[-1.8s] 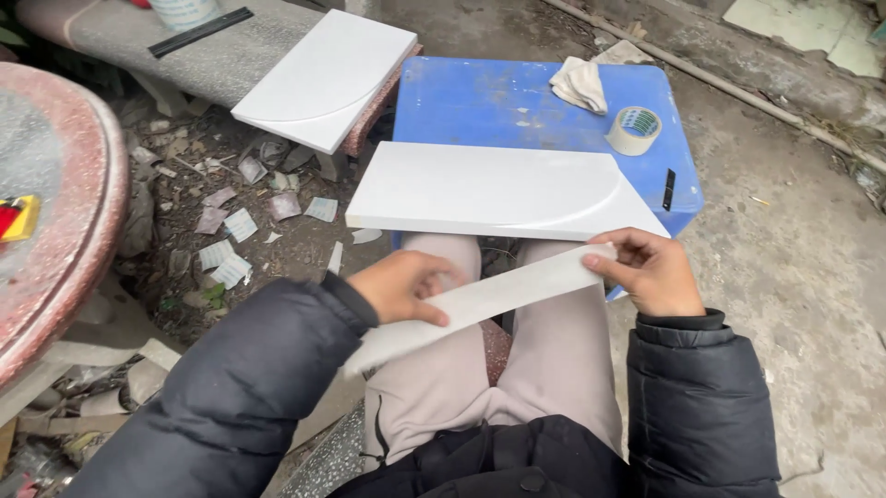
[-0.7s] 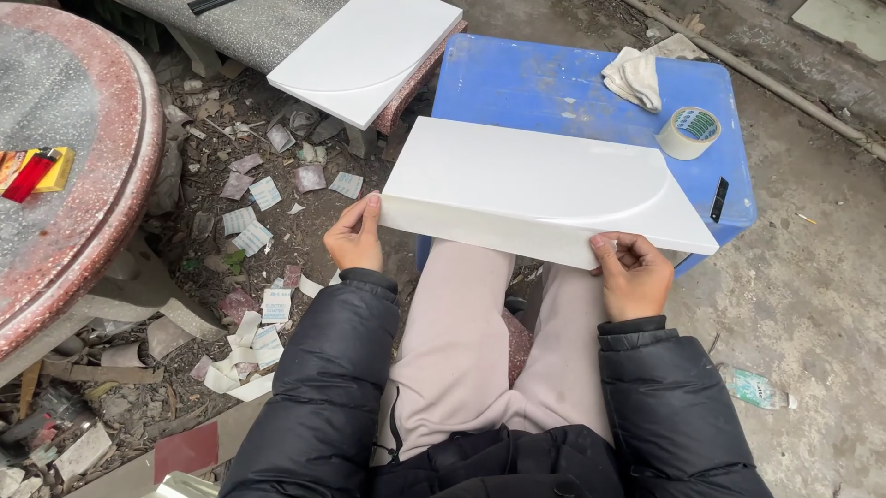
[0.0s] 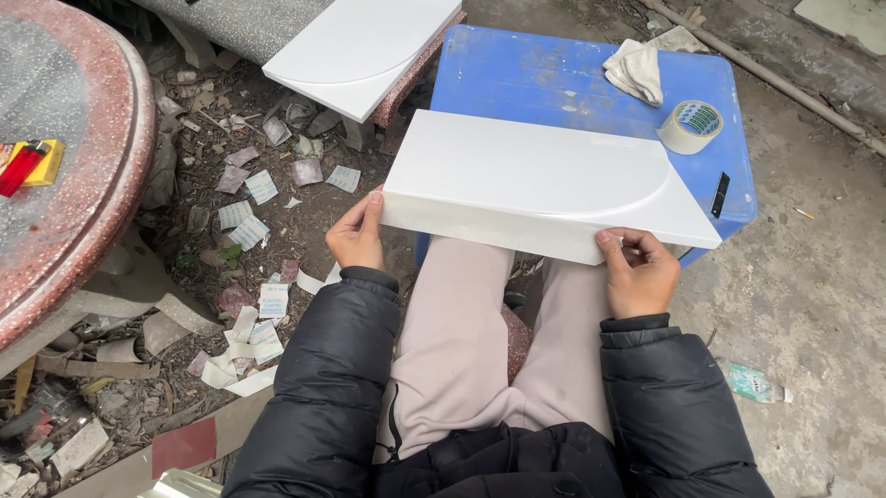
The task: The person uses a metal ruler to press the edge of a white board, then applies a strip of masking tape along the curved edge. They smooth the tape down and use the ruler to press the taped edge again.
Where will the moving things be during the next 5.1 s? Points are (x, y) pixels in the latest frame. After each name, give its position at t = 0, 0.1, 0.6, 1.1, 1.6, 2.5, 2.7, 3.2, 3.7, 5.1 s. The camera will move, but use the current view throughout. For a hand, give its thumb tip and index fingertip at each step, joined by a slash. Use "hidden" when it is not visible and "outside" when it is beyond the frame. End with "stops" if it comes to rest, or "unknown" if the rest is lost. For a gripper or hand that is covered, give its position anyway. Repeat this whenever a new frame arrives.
strip of masking tape: (491, 228) (495, 230) (502, 230) (507, 222) (518, 236) (544, 285) (550, 289) (542, 276) (515, 242) (514, 235)
white board with curved groove and slanted end: (533, 176) (533, 176) (542, 168) (548, 160) (566, 183) (559, 176) stops
left hand: (380, 194)/(376, 189) (384, 196)/(381, 191) (386, 198)/(383, 194) (390, 197)/(388, 195) (375, 212)/(370, 205) (400, 255)/(402, 245) (403, 261)/(409, 254) (404, 258)/(409, 255) (387, 231)/(373, 220) (386, 217)/(384, 211)
right hand: (604, 234)/(613, 233) (608, 236)/(619, 236) (616, 236)/(627, 237) (616, 215)/(627, 212) (658, 230)/(668, 225) (698, 291)/(699, 283) (706, 297)/(708, 292) (688, 264)/(691, 265) (641, 233)/(644, 235) (641, 224)/(646, 229)

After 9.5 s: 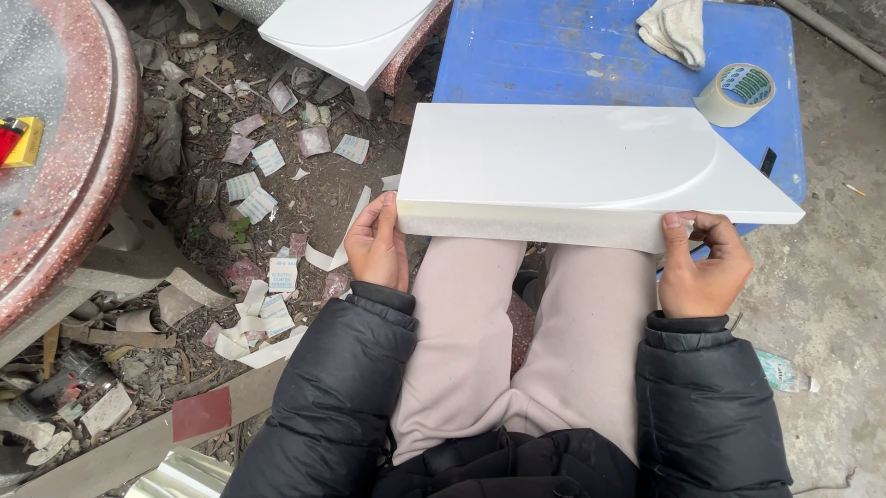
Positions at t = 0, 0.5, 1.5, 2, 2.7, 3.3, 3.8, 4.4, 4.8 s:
left hand: (388, 200)/(391, 193) (385, 199)/(396, 193) (393, 195)/(390, 191) (401, 209)/(395, 201) (401, 205)/(405, 202) (409, 207)/(409, 201) (412, 207)/(411, 201) (423, 207)/(421, 202) (412, 209)/(410, 201)
right hand: (673, 214)/(677, 222) (672, 215)/(677, 222) (676, 217)/(680, 222) (675, 216)/(680, 222) (677, 216)/(682, 221) (681, 213)/(686, 221) (681, 218)/(685, 225) (677, 215)/(682, 221) (687, 229)/(689, 233)

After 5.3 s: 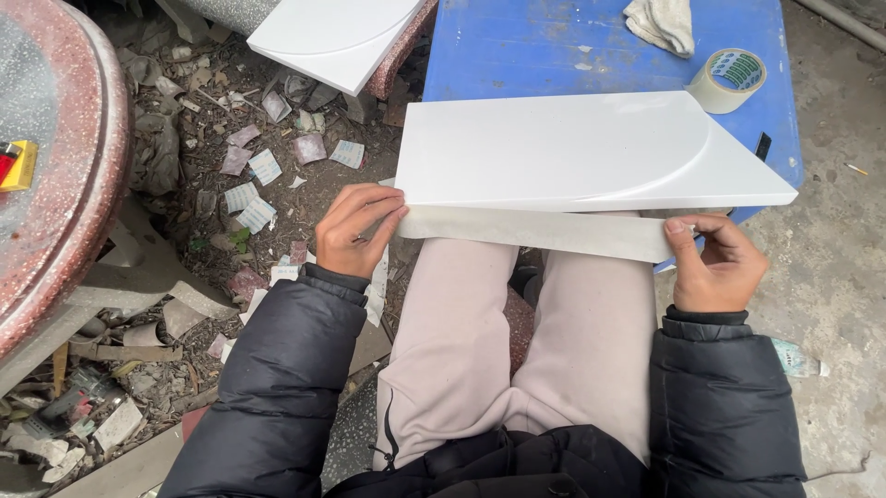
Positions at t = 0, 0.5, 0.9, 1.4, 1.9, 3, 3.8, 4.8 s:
left hand: (404, 208)/(404, 203) (402, 202)/(402, 203) (402, 205)/(402, 204) (404, 205)/(405, 204) (411, 207)/(414, 204) (429, 206)/(431, 204) (444, 203)/(447, 201) (465, 200)/(467, 202)

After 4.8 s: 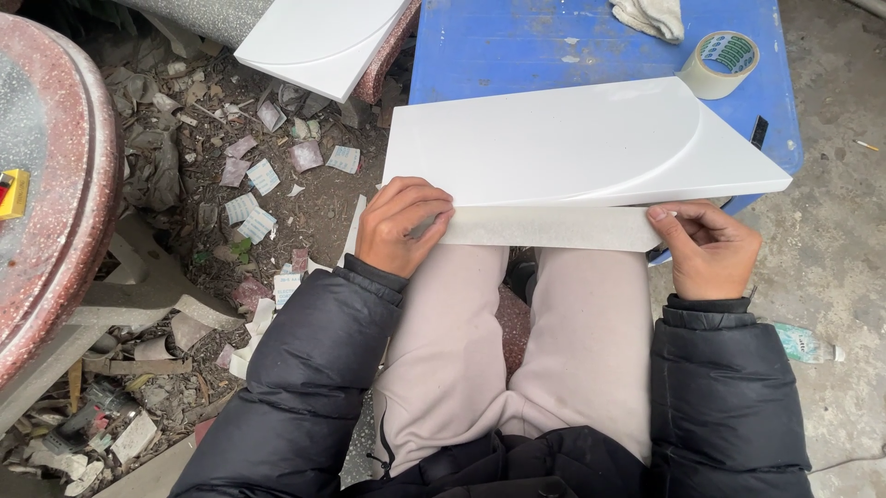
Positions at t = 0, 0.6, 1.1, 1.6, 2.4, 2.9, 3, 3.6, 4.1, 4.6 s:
left hand: (450, 207)/(451, 209) (460, 207)/(462, 207) (467, 205)/(469, 204) (480, 202)/(480, 206) (488, 205)/(488, 203) (483, 207)/(479, 202) stops
right hand: (654, 210)/(661, 207) (654, 210)/(660, 206) (652, 208)/(658, 206) (655, 207)/(662, 202) (655, 204)/(660, 200) (659, 207)/(663, 206) (657, 206)/(662, 205) (662, 213)/(668, 214) (662, 235)/(672, 232) (657, 209)/(664, 206)

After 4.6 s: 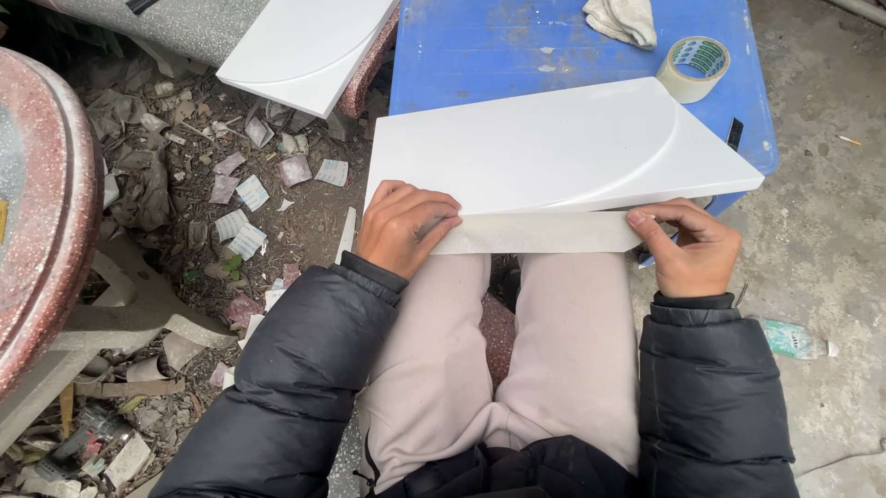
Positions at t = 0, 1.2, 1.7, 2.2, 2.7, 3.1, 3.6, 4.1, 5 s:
left hand: (458, 217)/(455, 215) (476, 209)/(471, 214) (483, 211)/(483, 213) (492, 213)/(494, 213) (500, 211)/(502, 211) (499, 209)/(499, 210) (498, 210)/(498, 211) (497, 210)/(497, 211) (506, 208)/(506, 209)
right hand: (633, 213)/(639, 210) (630, 205)/(632, 203) (623, 201)/(630, 200) (622, 201)/(630, 200) (623, 199)/(631, 197) (630, 215)/(636, 217) (630, 209)/(637, 209) (624, 200)/(630, 200) (625, 197)/(632, 200)

